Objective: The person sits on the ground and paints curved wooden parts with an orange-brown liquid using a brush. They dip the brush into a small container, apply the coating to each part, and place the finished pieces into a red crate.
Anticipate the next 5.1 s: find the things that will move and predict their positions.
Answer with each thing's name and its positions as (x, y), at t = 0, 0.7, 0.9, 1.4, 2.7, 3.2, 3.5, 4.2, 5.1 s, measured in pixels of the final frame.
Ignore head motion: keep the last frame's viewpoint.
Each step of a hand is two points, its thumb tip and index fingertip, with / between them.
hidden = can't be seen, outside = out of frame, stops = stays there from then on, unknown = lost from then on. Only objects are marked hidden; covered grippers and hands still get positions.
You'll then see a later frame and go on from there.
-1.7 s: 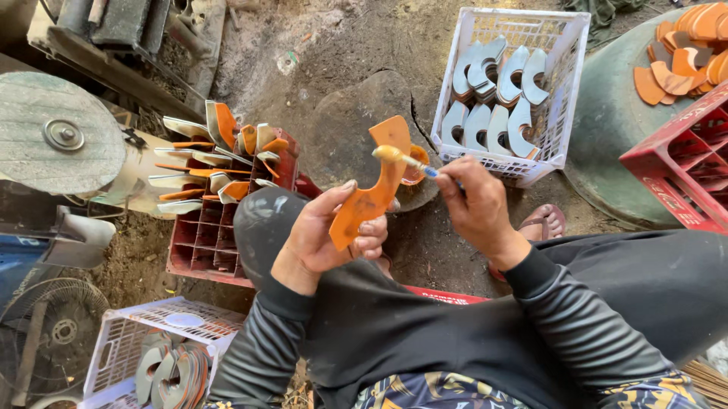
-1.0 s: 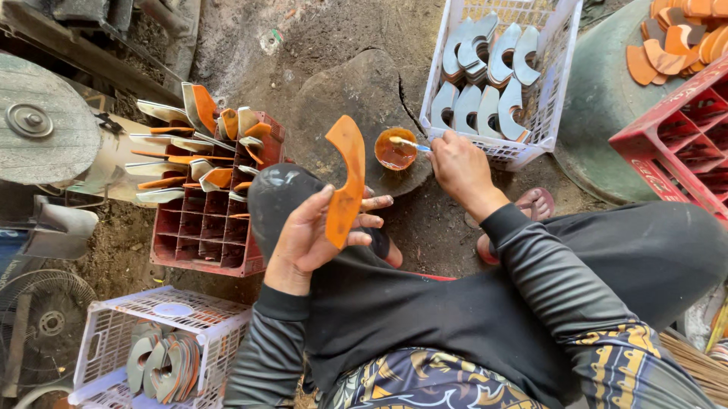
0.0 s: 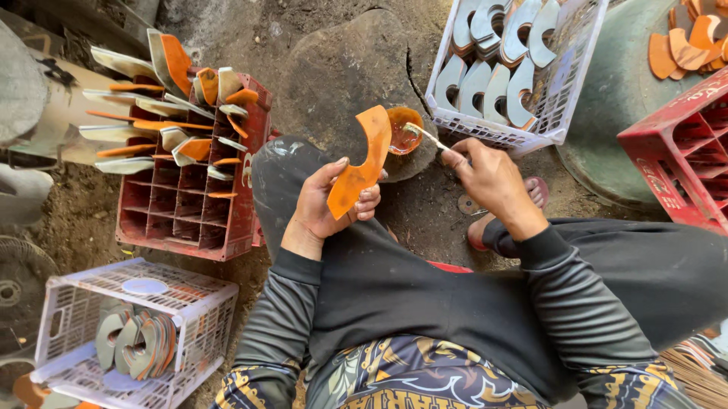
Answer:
blue-handled toothbrush: (437, 142) (430, 148) (421, 175) (436, 141) (436, 143) (439, 145) (433, 175) (443, 162) (462, 130)
orange curved piece: (369, 168) (380, 168) (377, 170) (379, 170) (396, 184) (395, 183) (392, 182) (387, 174) (400, 187)
left hand: (341, 158)/(381, 174) (351, 158)/(395, 175) (348, 156)/(393, 174) (350, 161)/(394, 181) (371, 169)/(409, 195) (367, 168)/(407, 195) (365, 166)/(404, 193) (357, 161)/(401, 182) (372, 172)/(408, 200)
right hand: (452, 151)/(459, 154) (442, 166)/(446, 162) (440, 180)/(443, 173) (455, 161)/(458, 158) (452, 160)/(456, 152) (460, 157)/(467, 152) (454, 183)/(458, 176) (462, 175)/(465, 168) (480, 149)/(488, 146)

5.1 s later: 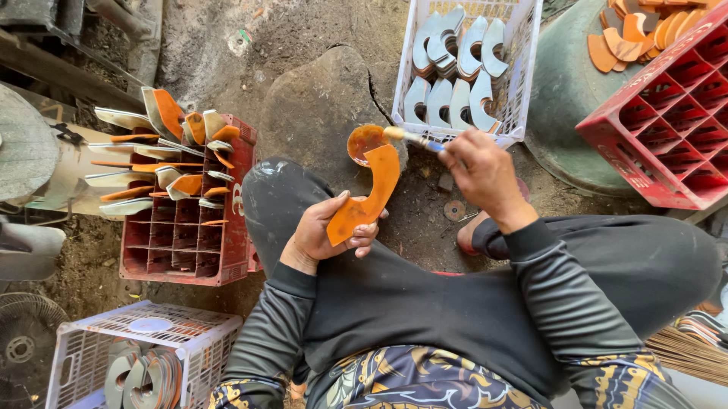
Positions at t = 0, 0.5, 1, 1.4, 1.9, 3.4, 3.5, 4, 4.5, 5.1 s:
blue-handled toothbrush: (423, 141) (422, 138) (405, 174) (400, 185) (447, 107) (445, 133) (445, 135) (441, 141) stops
orange curved piece: (374, 200) (378, 199) (371, 194) (362, 183) (295, 197) (138, 229) (142, 229) (141, 229) (143, 227) (133, 226)
left hand: (346, 189)/(383, 211) (351, 191)/(389, 211) (344, 184)/(385, 203) (334, 176)/(371, 190) (275, 216)/(309, 198) (107, 244)/(110, 225) (109, 243)/(114, 223) (129, 243)/(115, 217) (127, 230)/(112, 241) (108, 229)/(114, 233)
right hand: (443, 156)/(449, 152) (437, 157)/(446, 157) (433, 174)/(437, 168) (425, 192)/(425, 184) (472, 131)/(477, 130) (464, 150)/(473, 147) (464, 150)/(473, 149) (456, 154)/(463, 150) stops

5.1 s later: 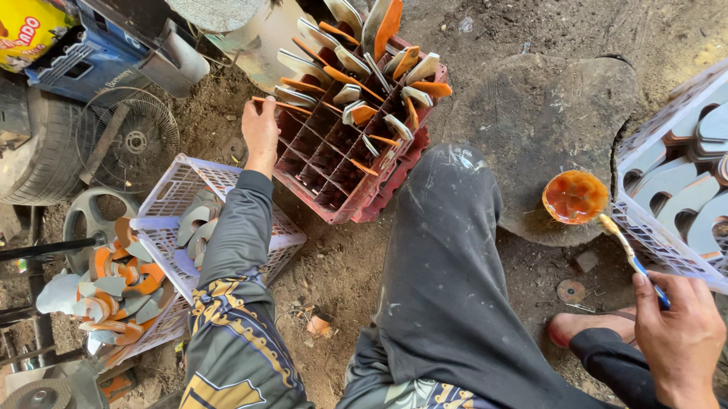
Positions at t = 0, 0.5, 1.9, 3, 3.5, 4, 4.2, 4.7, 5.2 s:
blue-handled toothbrush: (632, 257) (627, 255) (626, 262) (675, 267) outside outside outside outside outside
orange curved piece: (283, 106) (290, 107) (289, 120) (317, 108) stops
left hand: (269, 97)/(267, 101) (283, 101)/(262, 96) (285, 113)/(257, 99) (433, 199)/(428, 164) (506, 183)/(512, 148) outside outside outside (693, 198)/(677, 184)
right hand: (642, 285)/(651, 288) (637, 281)/(646, 286) (634, 284)/(642, 288) (653, 272)/(653, 279) outside/(720, 360) outside outside outside outside

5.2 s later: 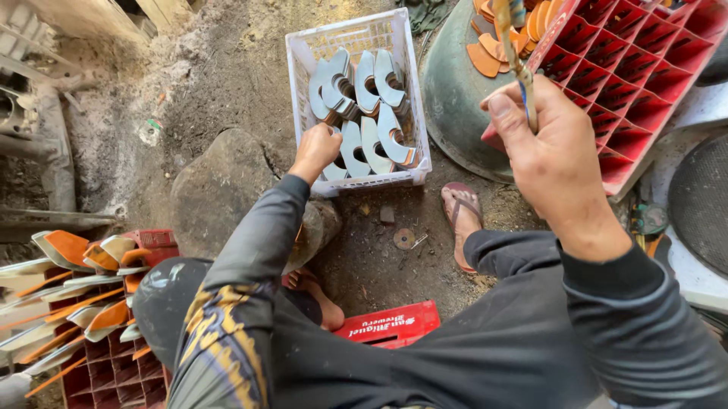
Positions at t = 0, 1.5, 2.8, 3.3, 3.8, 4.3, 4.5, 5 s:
blue-handled toothbrush: (523, 77) (480, 69) (701, 86) (626, 97) (630, 111) outside outside outside
grey curved piece: hidden (348, 59) (407, 158) (401, 161) (410, 171) (568, 273) (530, 308) (418, 247)
grey curved piece: hidden (355, 52) (648, 36) (592, 57) (580, 92) (710, 140) (704, 205) (671, 318)
left hand: (337, 132)/(328, 131) (340, 81)/(344, 73) (369, 175)/(394, 171) (366, 163)/(404, 172) (387, 171)/(417, 179) (535, 307)/(530, 274) (515, 343)/(515, 318) (421, 277)/(413, 258)
right hand: (497, 100)/(493, 108) (477, 89)/(495, 71) (643, 105)/(630, 122) (620, 102)/(603, 110) (598, 120)/(596, 134) outside/(726, 182) outside outside

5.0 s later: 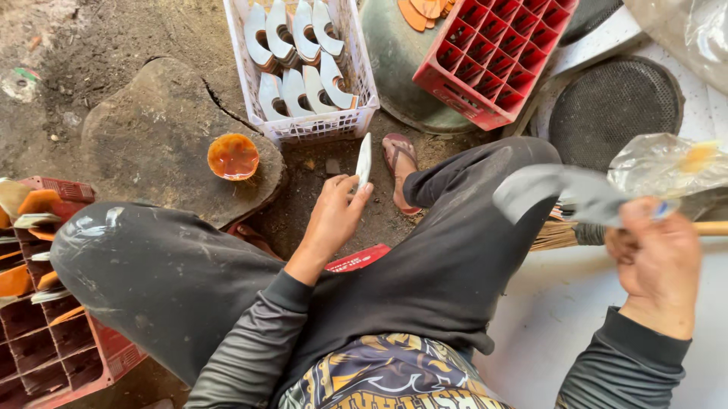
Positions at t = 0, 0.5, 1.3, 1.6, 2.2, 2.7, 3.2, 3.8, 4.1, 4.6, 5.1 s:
blue-handled toothbrush: (673, 193) (584, 119) (406, 78) (510, 28) (434, 68) (375, 119) (383, 104) (395, 92) (397, 91) (386, 105) (425, 71)
grey curved piece: (364, 162) (334, 144) (312, 147) (308, 151) (316, 154) (332, 141) (321, 136) (328, 139) (330, 138) (333, 143) (333, 121)
grey curved piece: (560, 186) (491, 140) (377, 136) (446, 109) (376, 125) (358, 170) (351, 166) (361, 178) (362, 177) (364, 181) (356, 164)
left hand: (369, 187)/(360, 177) (346, 170)/(354, 169) (336, 167)/(339, 159) (322, 162)/(331, 158) (308, 149)/(339, 150) (340, 162)/(360, 171) (332, 161)/(347, 162) (345, 169)/(356, 160) (342, 167)/(356, 160) (327, 161)/(350, 162) (346, 175)/(354, 158)
right hand: (640, 203)/(643, 212) (559, 144)/(556, 154) (405, 95)/(412, 117) (457, 60)/(453, 90) (426, 92)/(429, 117) (375, 135)/(386, 137) (380, 119)/(385, 138) (385, 114)/(388, 127) (386, 108)/(389, 124) (378, 131)/(383, 138) (409, 94)/(412, 102)

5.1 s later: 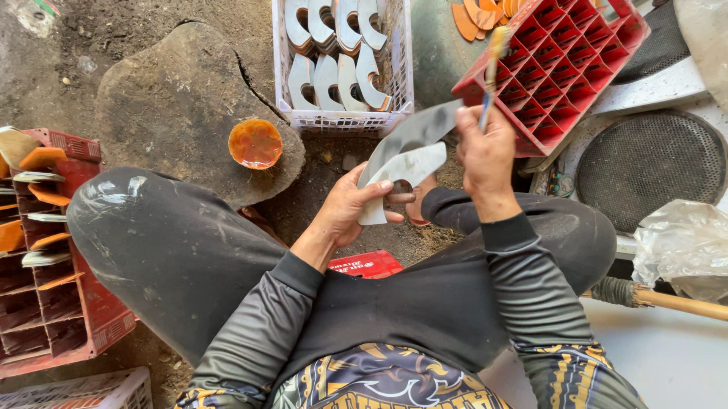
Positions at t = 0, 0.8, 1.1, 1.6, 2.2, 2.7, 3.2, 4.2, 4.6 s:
blue-handled toothbrush: (489, 91) (581, 98) (565, 94) (405, 79) (313, 74) (296, 77) (299, 66) (279, 122) (287, 121)
grey curved piece: (407, 131) (536, 68) (496, 57) stops
grey curved piece: (398, 170) (382, 160) (393, 141) (382, 130) (313, 152) (298, 142) (249, 142) (195, 143) (202, 143)
left hand: (388, 181)/(395, 164) (368, 168)/(381, 184) (389, 179)/(379, 160) (380, 177)/(366, 148) (326, 187)/(297, 157) (303, 185)/(280, 163) (266, 178)/(247, 164) (219, 176)/(195, 166) (224, 178)/(198, 168)
right hand: (467, 110)/(467, 118) (564, 92)/(556, 95) (546, 89)/(547, 97) (402, 100)/(389, 98) (320, 105)/(319, 96) (299, 107)/(300, 99) (305, 82)/(318, 82) (294, 119)/(304, 112) (304, 122)/(318, 127)

